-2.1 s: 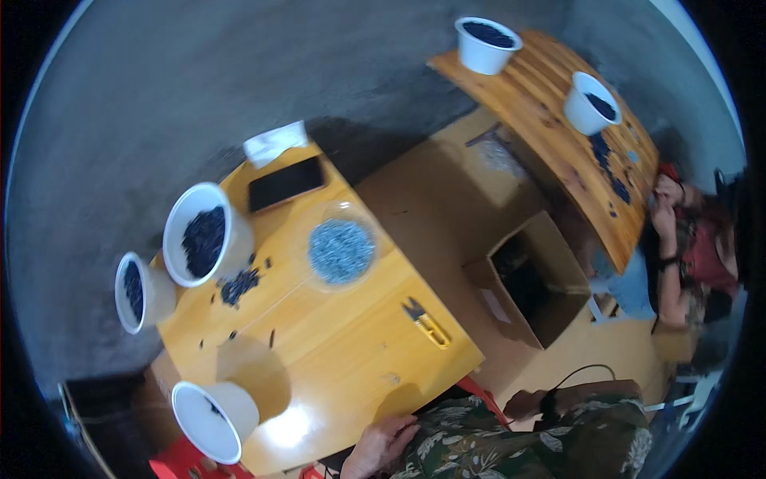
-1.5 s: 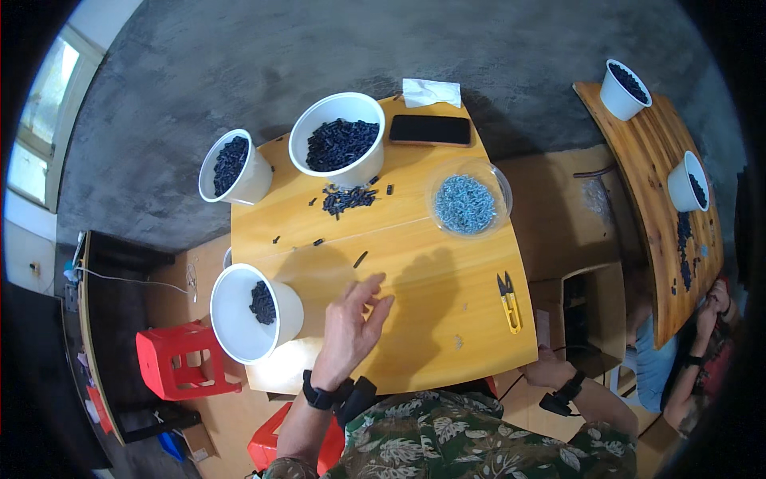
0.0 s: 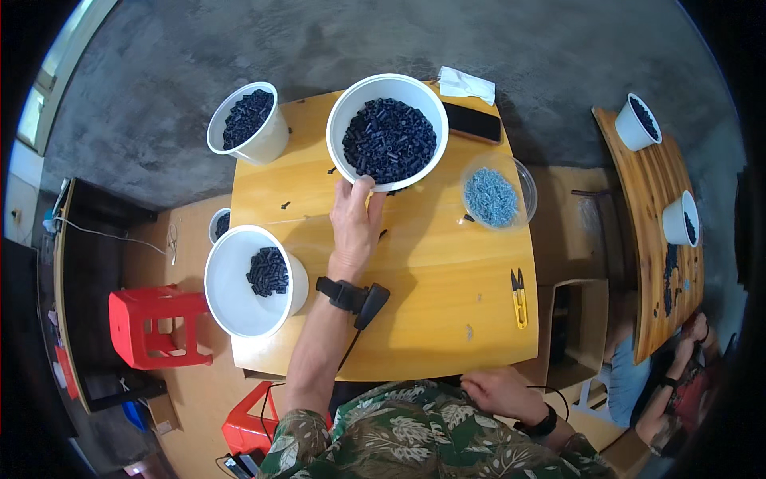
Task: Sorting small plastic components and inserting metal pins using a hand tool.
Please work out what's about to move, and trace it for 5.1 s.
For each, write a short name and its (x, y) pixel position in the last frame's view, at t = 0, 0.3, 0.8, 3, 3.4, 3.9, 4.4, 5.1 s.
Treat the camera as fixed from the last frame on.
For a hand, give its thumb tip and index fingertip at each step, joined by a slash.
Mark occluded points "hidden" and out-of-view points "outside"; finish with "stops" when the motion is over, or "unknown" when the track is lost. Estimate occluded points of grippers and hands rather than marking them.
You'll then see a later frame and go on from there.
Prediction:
white plastic tub of dark parts: (388, 133) (421, 199) (394, 241) (383, 234) (385, 229) stops
large pile of dark plastic parts: hidden hidden hidden (381, 304) (384, 302) (385, 302) (398, 300) (399, 304)
left hand: (378, 190)/(370, 182) (389, 271)/(387, 261) (342, 294)/(316, 270) (342, 286)/(320, 263) (343, 283)/(319, 261) (344, 282)/(322, 259) (374, 273)/(351, 247) (381, 273)/(361, 258)
right hand: (469, 386)/(468, 377) (482, 301)/(465, 286) (428, 274)/(421, 269) (423, 275)/(433, 242) (425, 270)/(436, 238) stops

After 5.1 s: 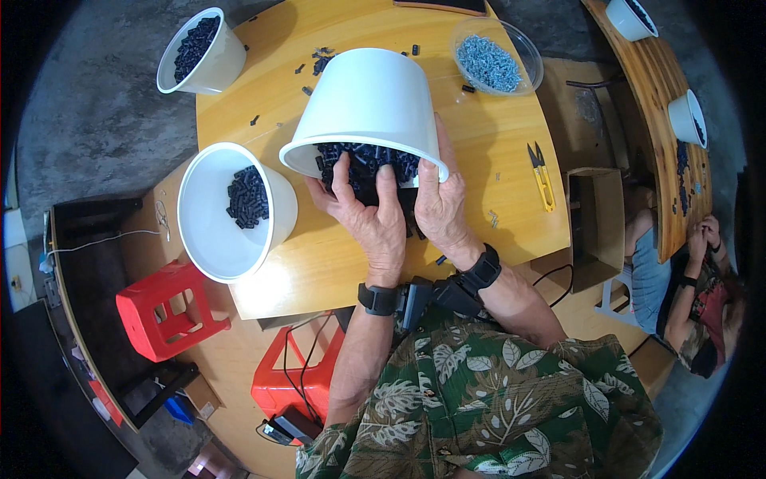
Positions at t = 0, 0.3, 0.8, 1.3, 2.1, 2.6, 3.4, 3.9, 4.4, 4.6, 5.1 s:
white plastic tub of dark parts: (367, 116) (369, 115) (368, 114) (390, 108) (413, 102) (418, 29) (287, 3) outside (285, 14) stops
large pile of dark plastic parts: (405, 208) (403, 207) (405, 211) (396, 209) (377, 192) stops
left hand: (377, 171)/(349, 158) (371, 176)/(354, 169) (382, 174)/(342, 160) (365, 188)/(340, 171) (357, 182)/(339, 167) (334, 169)/(318, 156) (345, 173)/(332, 156) (344, 174)/(333, 157) (336, 179)/(326, 163) (331, 183)/(328, 170) (327, 190)/(333, 190)
right hand: (427, 154)/(430, 117) (428, 153)/(432, 117) (429, 156)/(433, 118) (444, 148)/(436, 125) (474, 127)/(452, 112) (483, 48)/(441, 68) outside/(317, 32) outside/(313, 23) (281, 98)/(284, 84) (262, 151)/(247, 142) (331, 178)/(321, 167)

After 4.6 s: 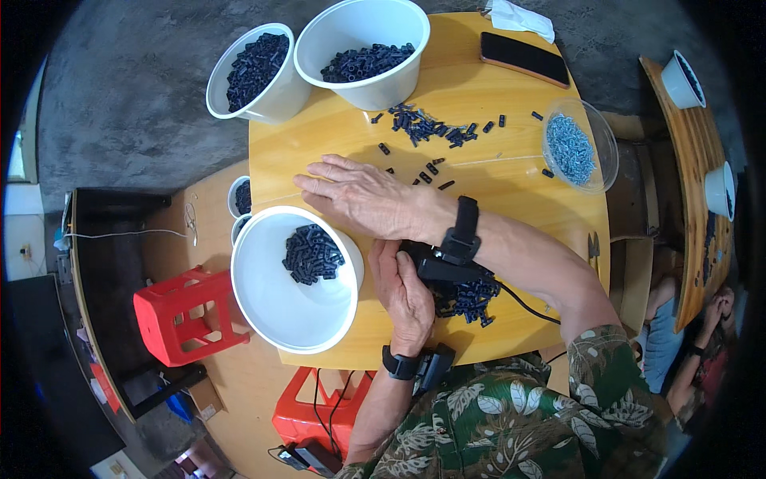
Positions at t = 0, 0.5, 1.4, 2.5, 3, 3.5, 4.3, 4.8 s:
left hand: (401, 253)/(396, 235) (397, 260)/(401, 259) (406, 251)/(388, 227) (400, 241)/(390, 222) (400, 240)/(393, 222) (409, 242)/(400, 222) (413, 249)/(406, 228) (415, 250)/(407, 230)
right hand: (329, 206)/(312, 193) (397, 243)/(387, 229) (352, 195)/(355, 193) (557, 262)/(561, 261) (562, 279)/(561, 274) (484, 192)/(469, 175) (477, 155)/(477, 152) (450, 151)/(450, 144)

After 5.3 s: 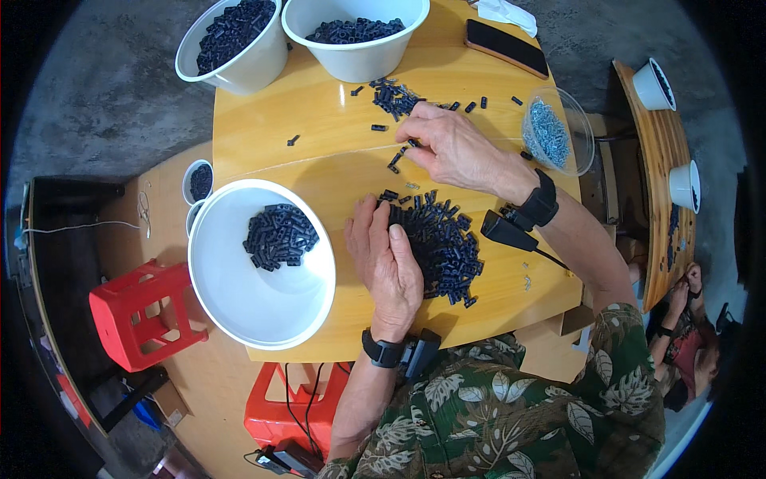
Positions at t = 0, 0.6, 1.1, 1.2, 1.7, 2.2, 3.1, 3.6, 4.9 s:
right hand: (415, 148)/(405, 139) (402, 162)/(399, 159) (421, 142)/(422, 140) (423, 165)/(424, 163) (432, 156)/(410, 147) (419, 183)/(421, 179) (449, 97)/(447, 92) (492, 124)/(491, 97) (432, 119)/(435, 92)

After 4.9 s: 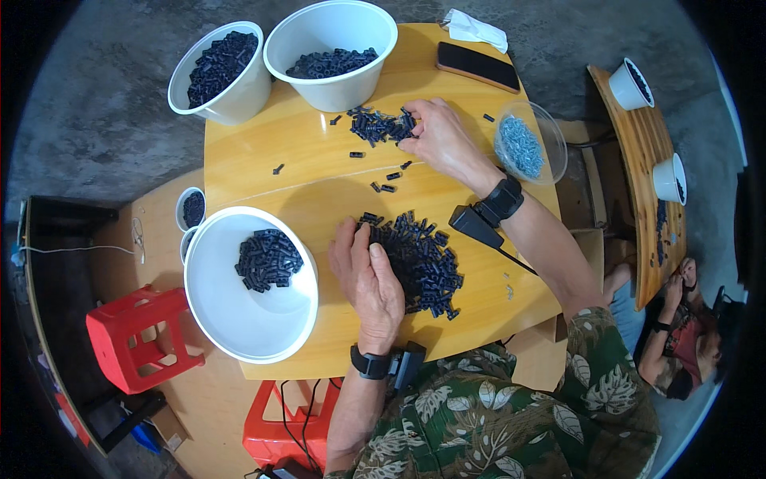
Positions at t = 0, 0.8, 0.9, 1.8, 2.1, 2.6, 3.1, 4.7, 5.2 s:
small pile of dark plastic parts: (381, 126) (379, 128) (377, 128) (354, 122) (352, 119) (383, 103) hidden (398, 103) (398, 103)
right hand: (408, 142)/(410, 116) (403, 144)/(405, 111) (399, 143)/(401, 111) (363, 150)/(348, 146) (370, 133)/(361, 131) (363, 140)/(344, 126) (382, 124)/(367, 117) (406, 217)/(376, 210) (346, 199)/(325, 188)

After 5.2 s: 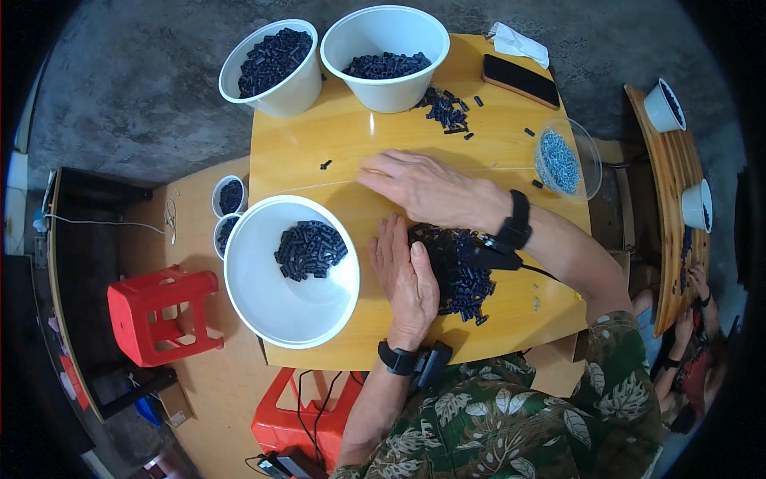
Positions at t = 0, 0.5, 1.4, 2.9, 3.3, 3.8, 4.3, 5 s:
large pile of dark plastic parts: (452, 273) (452, 273) (452, 273) (452, 273) (452, 273) (452, 273) (458, 289) (459, 292)
small dark plastic part with pin: (326, 164) (325, 164) (420, 127) hidden hidden hidden hidden hidden
left hand: (417, 246)/(400, 221) (414, 246)/(403, 221) (412, 244)/(402, 225) (408, 244)/(398, 223) (405, 244)/(397, 225) (404, 238)/(393, 218) (430, 243)/(419, 217) (427, 248)/(416, 218)
right hand: (392, 197)/(373, 185) (340, 193)/(321, 179) (447, 172)/(430, 146) (438, 154)/(422, 128) (481, 173)/(473, 135) (467, 196)/(451, 159) (441, 262)/(431, 218) (431, 247)/(420, 213)

